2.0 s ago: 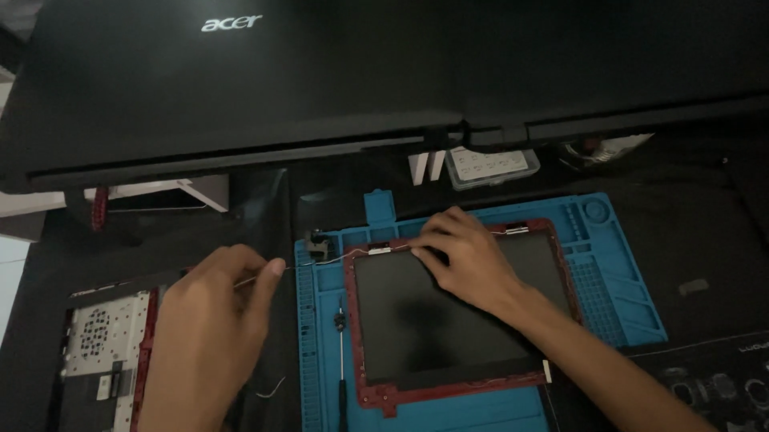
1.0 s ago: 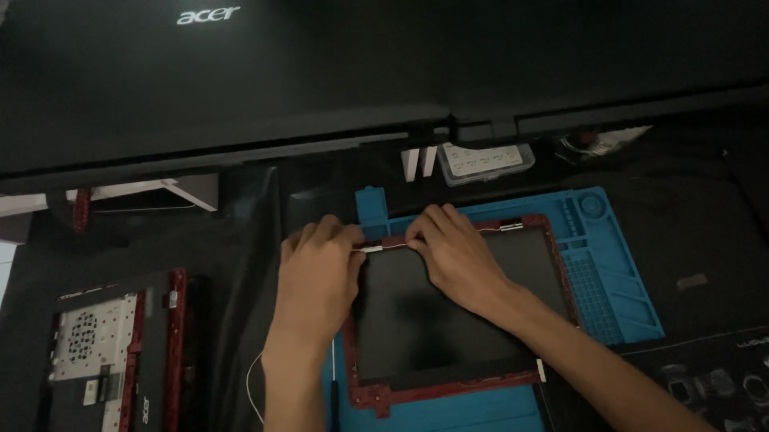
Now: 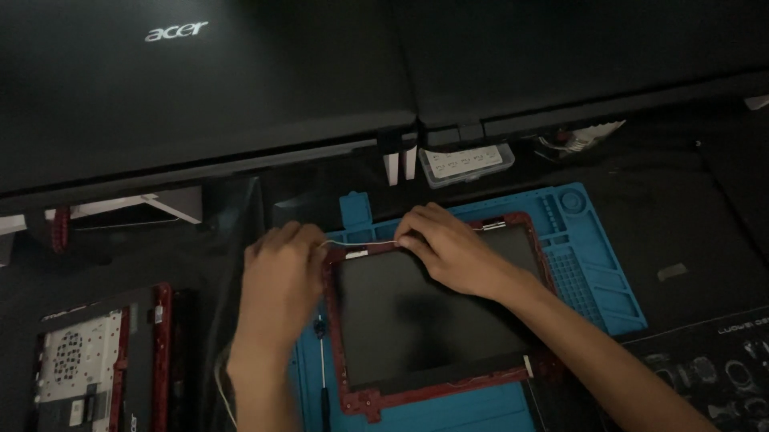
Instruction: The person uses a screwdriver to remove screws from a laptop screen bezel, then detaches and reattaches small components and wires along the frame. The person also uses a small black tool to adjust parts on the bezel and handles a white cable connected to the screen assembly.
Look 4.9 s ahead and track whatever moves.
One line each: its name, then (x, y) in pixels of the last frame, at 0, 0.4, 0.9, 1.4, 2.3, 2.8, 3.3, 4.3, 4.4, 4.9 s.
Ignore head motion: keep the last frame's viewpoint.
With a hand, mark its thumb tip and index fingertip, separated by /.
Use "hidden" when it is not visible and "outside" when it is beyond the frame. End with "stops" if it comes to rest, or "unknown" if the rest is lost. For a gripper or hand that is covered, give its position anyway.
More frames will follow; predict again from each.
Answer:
thin white cable: (328, 242) (307, 244) (308, 247) (319, 254) (287, 272) stops
black-handled screwdriver: (323, 382) (323, 382) (323, 382) (323, 382) (323, 382) (307, 379) (294, 378) hidden hidden hidden
red laptop screen frame: (439, 311) (439, 311) (439, 311) (439, 311) (442, 303) (438, 302) (422, 316) (407, 322) stops
black laptop display panel: (439, 311) (439, 311) (439, 311) (439, 311) (443, 308) (435, 313) (424, 330) (474, 349) stops
left hand: (318, 248)/(324, 245) (297, 253)/(297, 252) (296, 257)/(296, 258) (321, 279)/(314, 275) (322, 405)/(303, 403) (309, 401)/(303, 399) (292, 399)/(288, 398) (496, 377)/(513, 362) (497, 378)/(511, 364) (510, 373)/(512, 366)
right hand: (404, 244)/(404, 245) (403, 247)/(404, 248) (405, 252)/(400, 246) (494, 247)/(482, 239) (548, 288)/(549, 251) (543, 294)/(541, 262) (534, 306)/(529, 274) (533, 332)/(517, 298) stops

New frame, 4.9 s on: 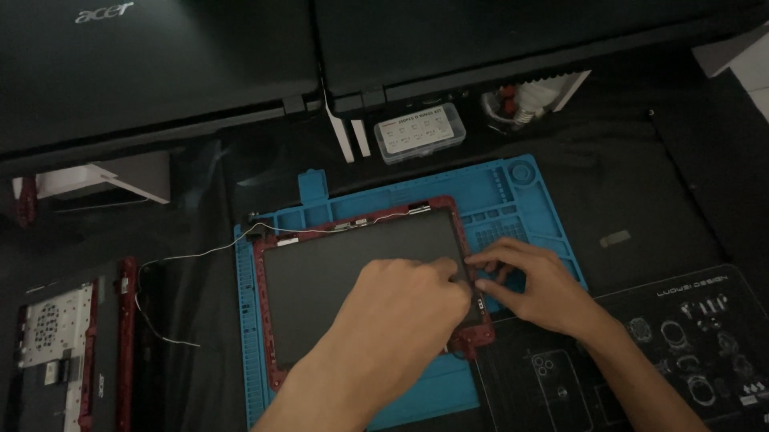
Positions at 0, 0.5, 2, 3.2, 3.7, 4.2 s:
left hand: (432, 321)/(435, 315) (436, 318)/(436, 316) (534, 306)/(531, 296) (518, 317)/(511, 300) (521, 320)/(507, 308) (505, 308)/(494, 295)
right hand: (480, 290)/(468, 262) (482, 289)/(469, 261) (516, 300)/(510, 273) (500, 301)/(494, 268) (493, 306)/(486, 269) (486, 310)/(479, 272)

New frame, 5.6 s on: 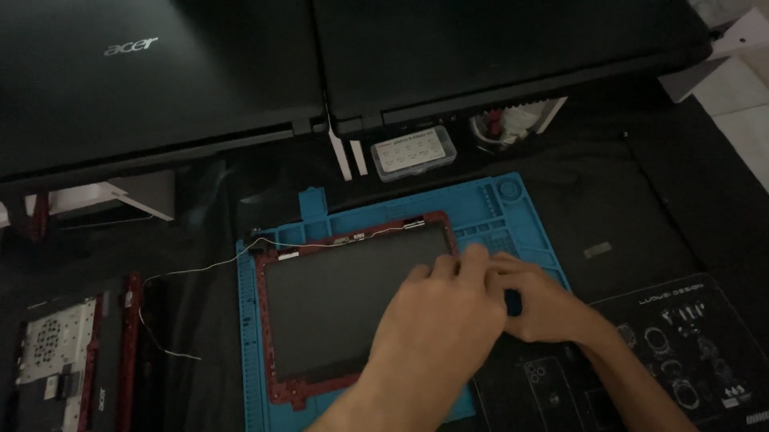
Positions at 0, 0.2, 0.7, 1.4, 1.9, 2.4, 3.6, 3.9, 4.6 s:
black-handled screwdriver: hidden hidden (392, 319) (208, 390) (190, 396) (193, 395) (203, 382) stops
left hand: (478, 309)/(474, 286) (452, 311)/(457, 284) (375, 331)/(361, 322) (202, 422)/(206, 422) (188, 427)/(198, 427) (190, 424)/(202, 424) (274, 337)/(258, 325) (272, 334)/(260, 323) (258, 337)/(240, 318)
right hand: (486, 324)/(471, 297) (480, 325)/(470, 302) (471, 307)/(471, 301) (307, 328)/(311, 318) (239, 320)/(236, 319) (256, 307)/(252, 302) (467, 281)/(465, 248) (461, 289)/(461, 252) (486, 283)/(472, 247)

